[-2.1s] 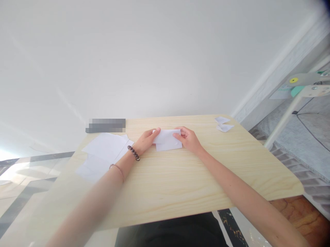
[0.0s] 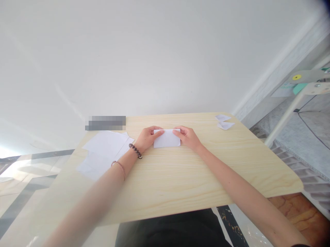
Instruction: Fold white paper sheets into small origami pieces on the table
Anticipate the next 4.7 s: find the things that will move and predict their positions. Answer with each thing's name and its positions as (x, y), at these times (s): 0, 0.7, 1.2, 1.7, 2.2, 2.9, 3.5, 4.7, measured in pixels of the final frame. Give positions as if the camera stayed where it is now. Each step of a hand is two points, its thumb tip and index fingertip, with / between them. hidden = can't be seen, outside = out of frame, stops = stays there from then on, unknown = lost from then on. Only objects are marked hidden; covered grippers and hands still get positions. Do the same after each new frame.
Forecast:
white folded paper sheet: (167, 139) (167, 138) (167, 138) (166, 138) (166, 139) (167, 146) (165, 143) (168, 143)
left hand: (163, 132)/(163, 131) (164, 132)/(164, 131) (164, 131)/(164, 131) (163, 131)/(163, 131) (164, 131)/(163, 131) (167, 135)/(166, 137) (165, 133)/(165, 134) (166, 133)/(166, 132)
right hand: (175, 132)/(173, 132) (175, 132)/(173, 132) (175, 132)/(173, 131) (176, 131)/(173, 132) (173, 132)/(171, 132) (170, 136)/(169, 137) (177, 136)/(177, 139) (173, 133)/(171, 135)

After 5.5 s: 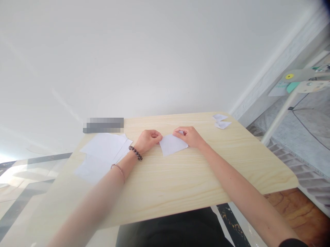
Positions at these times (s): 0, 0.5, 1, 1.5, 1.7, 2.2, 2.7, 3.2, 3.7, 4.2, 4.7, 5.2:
left hand: (162, 137)/(162, 140) (164, 136)/(164, 139) (163, 138)/(163, 140) (163, 135)/(164, 137) (162, 137)/(163, 139) (162, 137)/(163, 139) (163, 135)/(165, 138) (162, 136)/(162, 139) (164, 138)/(165, 135) stops
right hand: (175, 134)/(174, 137) (175, 136)/(175, 139) (178, 134)/(177, 136) (173, 135)/(172, 137) (172, 135)/(171, 138) (176, 134)/(175, 137) (176, 134)/(175, 137) (182, 134)/(181, 138) (174, 134)/(176, 134) (174, 138)/(168, 136) (174, 139)/(169, 138) (175, 139)/(168, 139)

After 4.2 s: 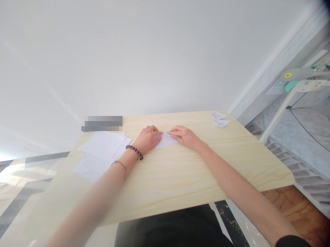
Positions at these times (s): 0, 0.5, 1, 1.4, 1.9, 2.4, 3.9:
white folded paper sheet: (166, 140) (165, 140) (165, 141) (166, 141) (165, 141) (164, 143) (161, 148)
right hand: (173, 136)/(167, 135) (173, 138)/(167, 137) (173, 138)/(167, 137) (176, 137)/(172, 139) (175, 135)/(170, 137) (175, 135)/(176, 138) (168, 138)/(167, 140)

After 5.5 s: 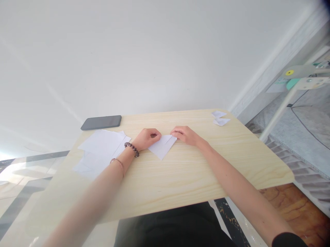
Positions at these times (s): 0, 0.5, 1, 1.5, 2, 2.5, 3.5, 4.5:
white folded paper sheet: (162, 145) (166, 145) (163, 147) (166, 145) (164, 145) (165, 142) (166, 128) (165, 129)
left hand: (161, 137)/(162, 139) (160, 137)/(162, 140) (163, 137)/(163, 140) (161, 136)/(161, 140) (162, 136)/(162, 140) (160, 133)/(165, 133) (161, 137)/(165, 132) (164, 142)/(167, 137)
right hand: (173, 135)/(173, 139) (173, 135)/(175, 139) (169, 137)/(171, 141) (173, 135)/(175, 139) (176, 135)/(176, 139) (175, 132)/(175, 136) (171, 133)/(170, 135) (173, 130)/(175, 132)

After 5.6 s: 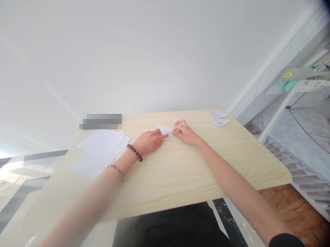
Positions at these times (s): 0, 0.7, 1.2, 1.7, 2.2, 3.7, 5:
right hand: (174, 132)/(174, 134) (174, 133)/(175, 135) (172, 131)/(175, 132) (172, 130)/(175, 133) (171, 134)/(173, 130) (175, 133)/(172, 127) (173, 135)/(171, 127)

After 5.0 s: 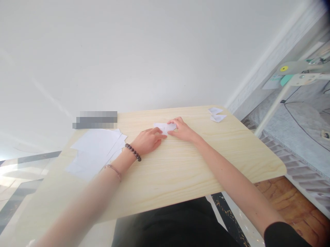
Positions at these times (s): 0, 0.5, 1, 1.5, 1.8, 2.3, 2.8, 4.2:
white folded paper sheet: (165, 128) (165, 128) (166, 127) (165, 128) (166, 128) (163, 130) (162, 132) (162, 135)
left hand: (161, 140)/(167, 138) (161, 140)/(167, 138) (161, 140)/(167, 138) (161, 140)/(167, 138) (161, 140)/(167, 138) (160, 135)/(161, 127) (161, 137)/(160, 126) (158, 134)/(159, 134)
right hand: (170, 132)/(168, 124) (170, 133)/(168, 123) (171, 132)/(168, 122) (174, 130)/(169, 120) (179, 127)/(170, 119) (166, 134)/(165, 126) (165, 136)/(166, 128) (168, 135)/(164, 134)

